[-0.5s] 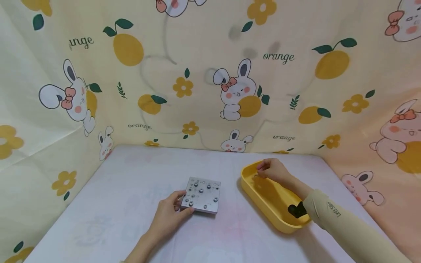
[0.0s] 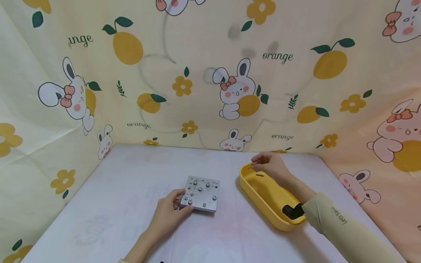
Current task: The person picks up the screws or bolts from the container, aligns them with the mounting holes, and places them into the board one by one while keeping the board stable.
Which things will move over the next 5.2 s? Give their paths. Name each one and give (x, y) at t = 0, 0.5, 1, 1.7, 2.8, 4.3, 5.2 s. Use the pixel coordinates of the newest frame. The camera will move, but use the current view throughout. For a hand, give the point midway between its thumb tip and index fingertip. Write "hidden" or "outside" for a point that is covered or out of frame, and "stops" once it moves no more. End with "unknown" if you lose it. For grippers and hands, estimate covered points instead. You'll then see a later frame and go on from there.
small silver screw: (252, 164) (223, 176) (197, 182) (190, 182) (188, 187) stops
right hand: (255, 164) (229, 172) (203, 181) (195, 181) (192, 184) (265, 163) (265, 172)

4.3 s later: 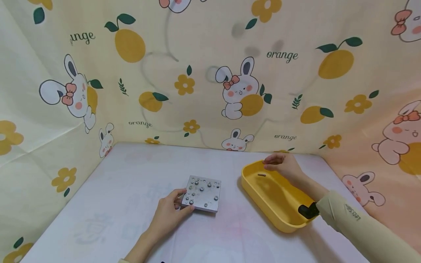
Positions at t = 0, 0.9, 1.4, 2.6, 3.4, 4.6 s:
small dark screw: (261, 175) (261, 175) (261, 174) (261, 172) (230, 166) (206, 178)
right hand: (268, 163) (267, 172) (266, 174) (267, 173) (236, 162) (212, 173)

